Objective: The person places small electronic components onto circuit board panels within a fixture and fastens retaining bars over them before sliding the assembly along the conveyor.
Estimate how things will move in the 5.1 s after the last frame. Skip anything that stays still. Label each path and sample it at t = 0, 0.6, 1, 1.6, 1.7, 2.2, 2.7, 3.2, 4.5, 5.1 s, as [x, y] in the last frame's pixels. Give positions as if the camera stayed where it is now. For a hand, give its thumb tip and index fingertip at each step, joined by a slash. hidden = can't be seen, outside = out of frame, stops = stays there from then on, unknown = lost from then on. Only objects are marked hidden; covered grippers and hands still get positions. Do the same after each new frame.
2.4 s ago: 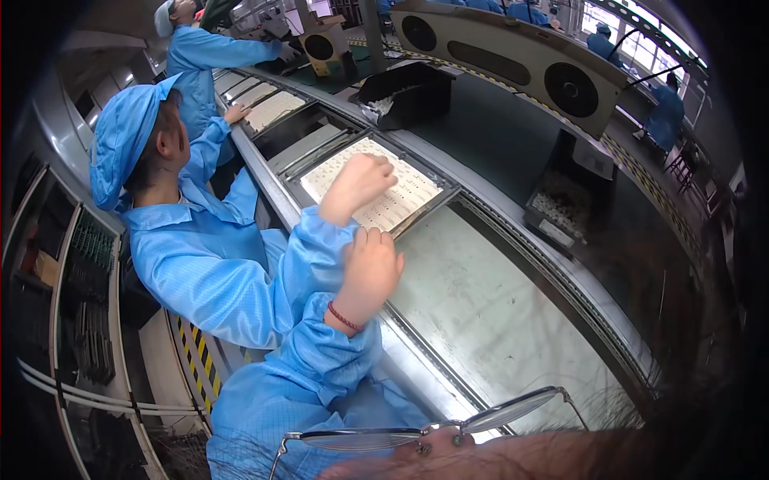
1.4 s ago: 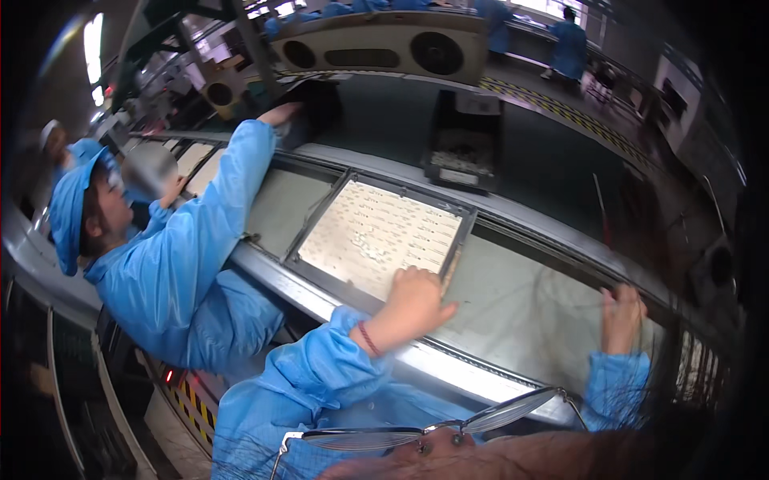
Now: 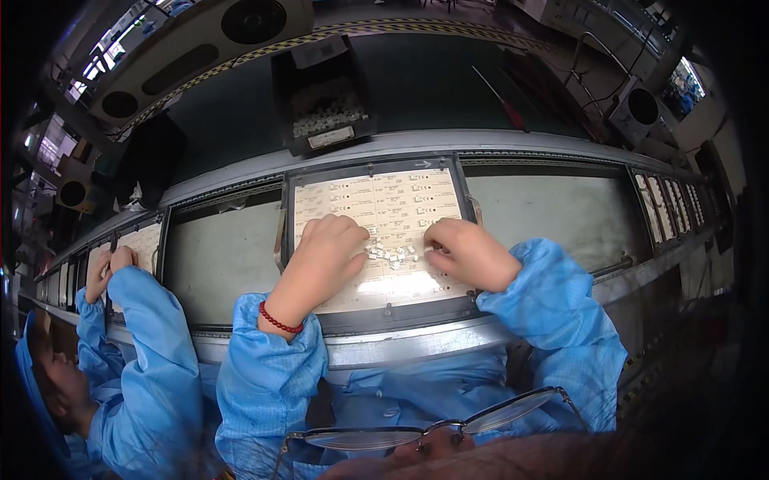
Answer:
small white electronic component: hidden hidden [332, 230] [316, 221] [317, 226] [330, 244] hidden hidden hidden hidden
left hand: [362, 258]/[365, 240] [366, 256]/[369, 245] [330, 237]/[331, 226] [315, 231]/[315, 218] [316, 233]/[316, 221] [325, 246]/[331, 236] [330, 247]/[333, 240] [340, 249]/[338, 238] [340, 240]/[342, 233] [326, 240]/[329, 226]

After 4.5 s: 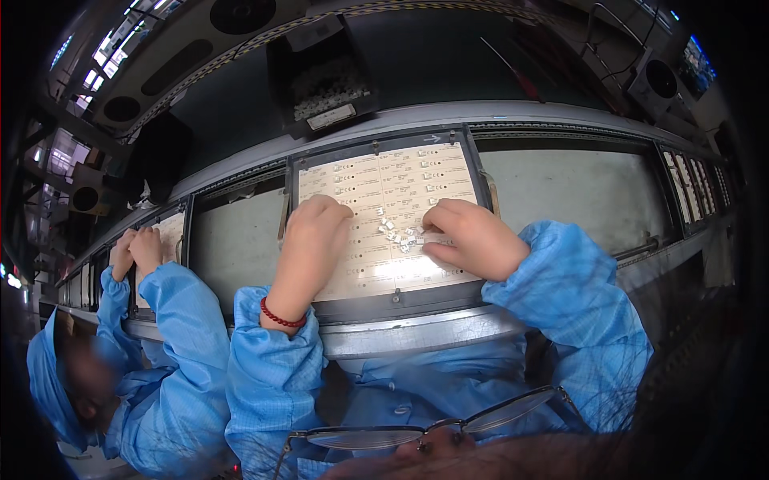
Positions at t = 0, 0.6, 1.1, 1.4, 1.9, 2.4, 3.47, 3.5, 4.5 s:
left hand: [344, 224]/[346, 216] [330, 224]/[333, 210] [336, 237]/[339, 226] [332, 244]/[339, 233] [327, 243]/[334, 234] [327, 243]/[329, 232] [333, 251]/[338, 240] [332, 251]/[337, 240] [346, 235]/[347, 217]
right hand: [432, 244]/[428, 228] [452, 224]/[449, 216] [446, 233]/[441, 227] [446, 236]/[440, 229] [443, 237]/[438, 231] [434, 241]/[424, 229] [453, 236]/[449, 226] [452, 237]/[449, 227] [448, 244]/[441, 238]

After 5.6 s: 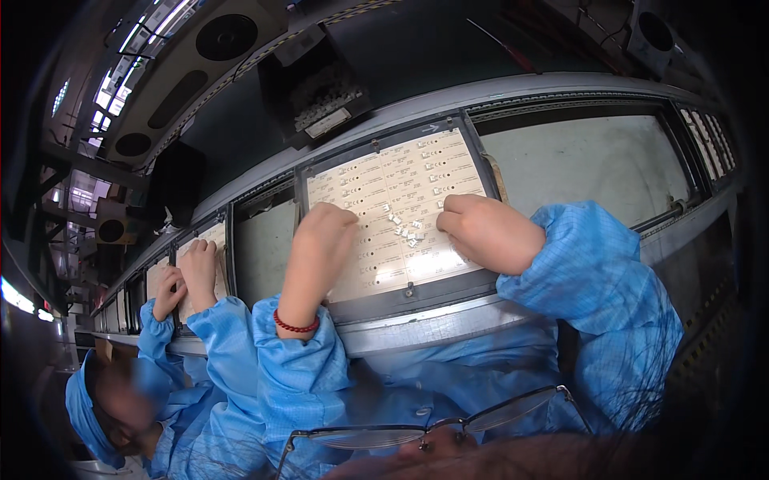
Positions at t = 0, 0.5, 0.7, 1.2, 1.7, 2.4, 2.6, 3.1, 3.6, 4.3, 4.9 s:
small white electronic component: hidden hidden [345, 236] [347, 235] [351, 245] [355, 258] [356, 257] hidden hidden hidden hidden
left hand: [355, 229]/[354, 221] [341, 232]/[343, 223] [346, 242]/[347, 231] [346, 241]/[346, 233] [342, 247]/[344, 237] [350, 263]/[355, 252] [353, 262]/[356, 251] [355, 260]/[356, 255] [355, 260]/[355, 252] [389, 256]/[389, 243] [344, 273]/[348, 265]
right hand: [457, 235]/[449, 229] [434, 242]/[428, 235] [444, 238]/[433, 227] [465, 236]/[451, 232] [461, 251]/[454, 242] [468, 253]/[462, 248] [469, 252]/[463, 245] [468, 250]/[460, 244] [466, 251]/[460, 246] [434, 225]/[425, 218] [445, 232]/[432, 220]

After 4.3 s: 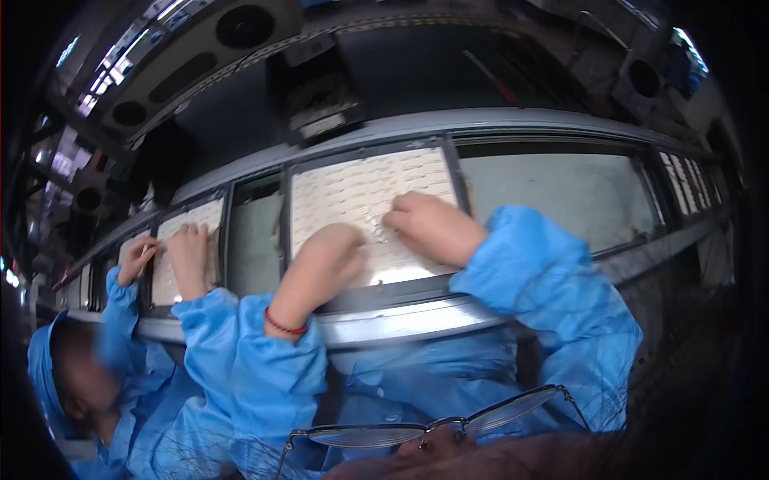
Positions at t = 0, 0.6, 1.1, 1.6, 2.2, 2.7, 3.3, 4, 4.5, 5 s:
left hand: [355, 257]/[355, 245] [310, 272]/[314, 264] [320, 274]/[322, 264] [320, 276]/[317, 269] [324, 282]/[322, 277] [367, 255]/[371, 243] [323, 264]/[318, 252] [319, 296]/[321, 285] [322, 294]/[321, 281] [322, 293]/[327, 280]
right hand: [399, 233]/[391, 226] [408, 238]/[397, 227] [431, 256]/[424, 244] [430, 260]/[421, 252] [427, 269]/[423, 264] [428, 272]/[428, 268] [428, 270]/[429, 267] [427, 275]/[428, 268] [424, 273]/[425, 265] [424, 270]/[427, 262]

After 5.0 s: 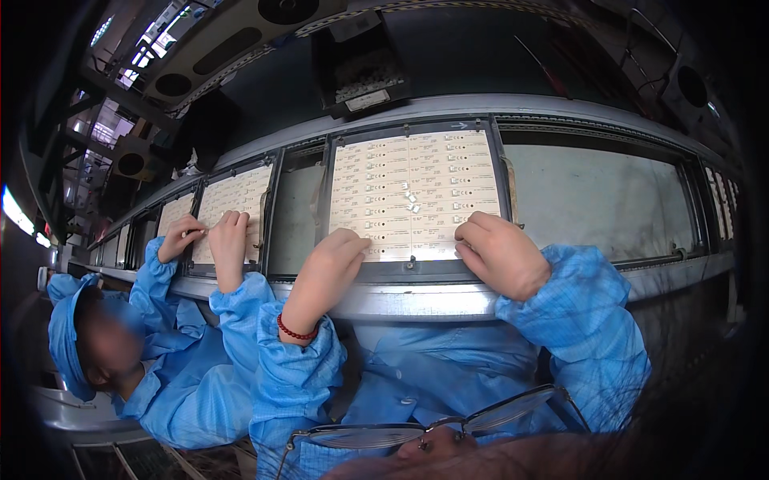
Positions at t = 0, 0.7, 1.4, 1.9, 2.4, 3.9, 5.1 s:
left hand: [361, 257]/[367, 245] [359, 258]/[363, 249] [356, 232]/[362, 214] [324, 149]/[324, 140] [331, 154]/[331, 146] [321, 154]/[321, 160] [337, 177]/[326, 189]

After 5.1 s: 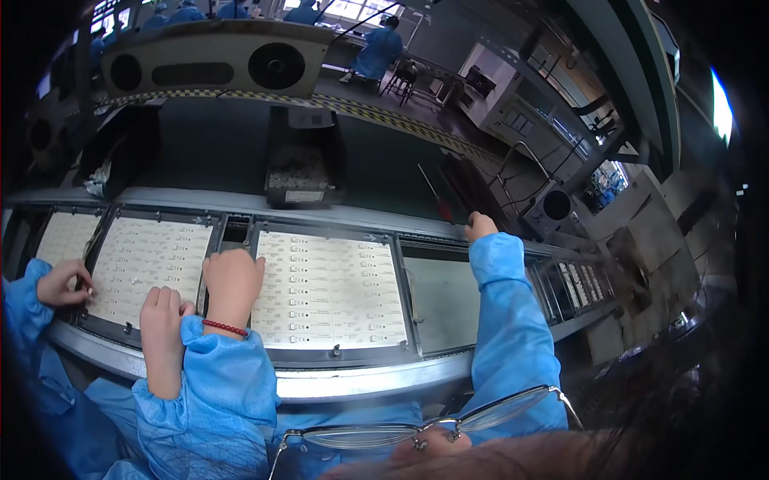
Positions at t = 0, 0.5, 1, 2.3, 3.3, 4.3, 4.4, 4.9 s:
red and black retaining bar: hidden hidden hidden [363, 333] [385, 286] [370, 290] stops
left hand: [262, 261]/[245, 269] [270, 263]/[247, 277] [278, 262]/[254, 279] [275, 370]/[269, 334] [346, 275]/[337, 265] [363, 315]/[367, 274] [367, 327]/[366, 268] [370, 337]/[364, 268]
right hand: [464, 227]/[469, 219] [465, 216]/[470, 206] [463, 200]/[467, 194] [387, 391]/[380, 384] [380, 298]/[387, 265] [368, 301]/[372, 272] stops

